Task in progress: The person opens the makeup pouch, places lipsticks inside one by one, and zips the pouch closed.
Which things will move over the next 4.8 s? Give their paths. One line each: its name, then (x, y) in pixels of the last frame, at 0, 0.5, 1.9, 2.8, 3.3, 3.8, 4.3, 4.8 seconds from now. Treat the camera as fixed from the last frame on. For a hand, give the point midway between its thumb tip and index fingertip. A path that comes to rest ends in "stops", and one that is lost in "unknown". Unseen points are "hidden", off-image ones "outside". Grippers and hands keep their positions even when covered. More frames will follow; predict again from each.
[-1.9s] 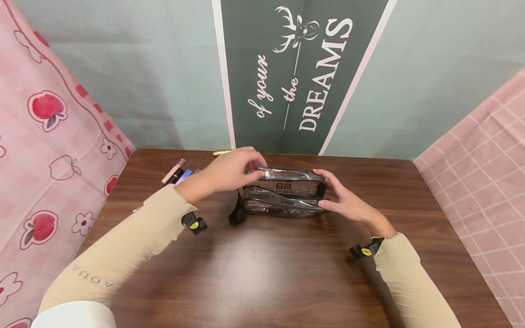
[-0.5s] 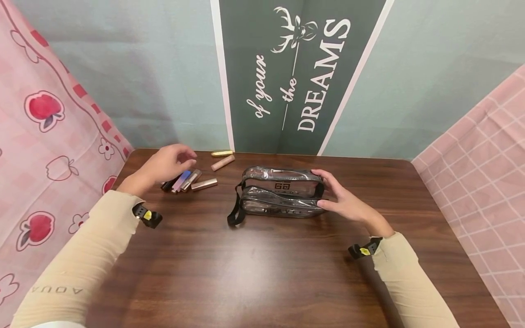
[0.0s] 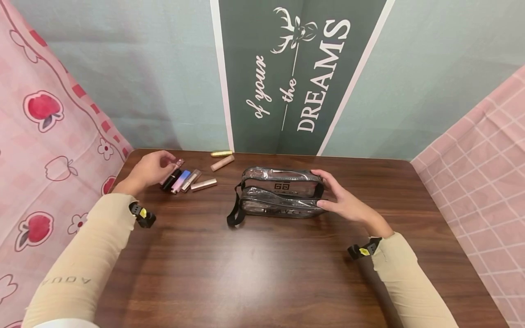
pale pink lip gloss tube: (172, 169) (173, 170) (173, 171) (170, 167) (174, 160) (177, 156) (178, 156) (181, 155)
left hand: (176, 163) (168, 173) (170, 177) (166, 173) (170, 166) (174, 162) (175, 161) (177, 160)

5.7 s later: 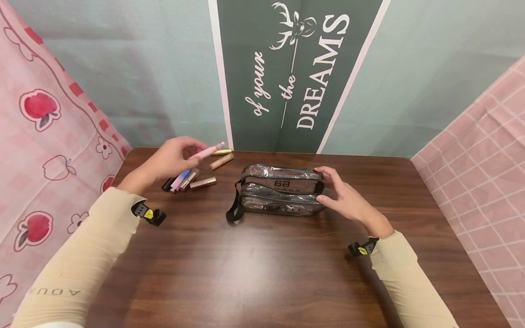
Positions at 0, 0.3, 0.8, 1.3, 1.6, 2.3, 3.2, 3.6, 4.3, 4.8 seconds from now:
pale pink lip gloss tube: (207, 152) (230, 153) (270, 164) (285, 180) (285, 180) (286, 183) (272, 193) stops
left hand: (206, 155) (226, 156) (265, 168) (283, 181) (283, 181) (284, 182) (283, 178) (270, 171) (214, 158) (185, 161)

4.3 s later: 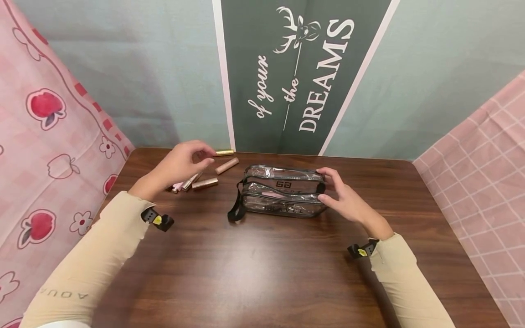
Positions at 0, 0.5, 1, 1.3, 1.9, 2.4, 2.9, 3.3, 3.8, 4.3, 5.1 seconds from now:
black lipstick with gold band: (174, 180) (174, 180) (174, 180) (175, 182) (174, 181) (176, 179) (176, 178) (176, 178) (173, 177) (173, 174) (186, 166)
left hand: (216, 159) (188, 162) (173, 175) (176, 178) (176, 180) (176, 180) (176, 181) (176, 181) (173, 179) (173, 175) (187, 168)

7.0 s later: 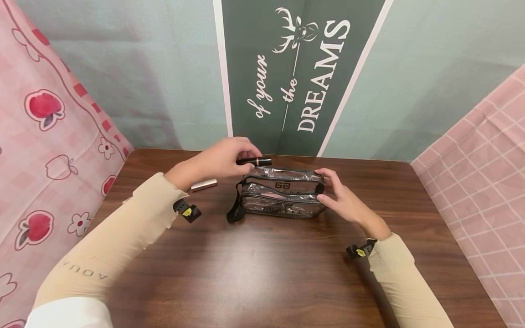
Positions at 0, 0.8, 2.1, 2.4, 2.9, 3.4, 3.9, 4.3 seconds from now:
black lipstick with gold band: (254, 161) (284, 177) (279, 208) stops
left hand: (261, 163) (291, 178) (293, 181) (293, 181) (288, 174) (272, 166) (233, 162) (208, 158)

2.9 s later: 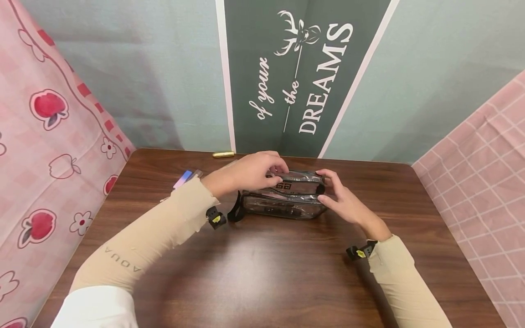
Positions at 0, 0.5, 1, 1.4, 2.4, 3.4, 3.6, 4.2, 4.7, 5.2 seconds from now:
left hand: (289, 177) (273, 168) (234, 164) (210, 159) (177, 175) (182, 184) (181, 182) (181, 184) (181, 183) (177, 180)

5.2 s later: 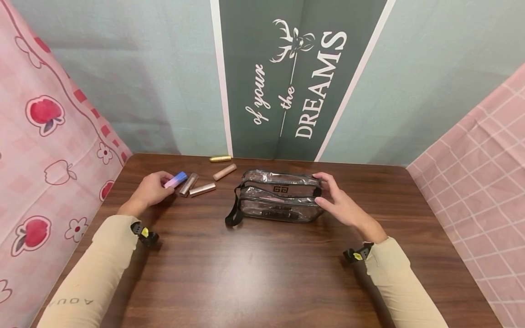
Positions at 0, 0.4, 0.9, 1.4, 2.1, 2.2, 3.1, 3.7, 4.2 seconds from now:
blue and pink gradient lipstick: (176, 180) (172, 174) (178, 171) (186, 167) (217, 166) (223, 166) (273, 177) (286, 182) hidden
left hand: (174, 185) (171, 179) (176, 176) (185, 171) (215, 171) (221, 171) (272, 179) (286, 183) (291, 185)

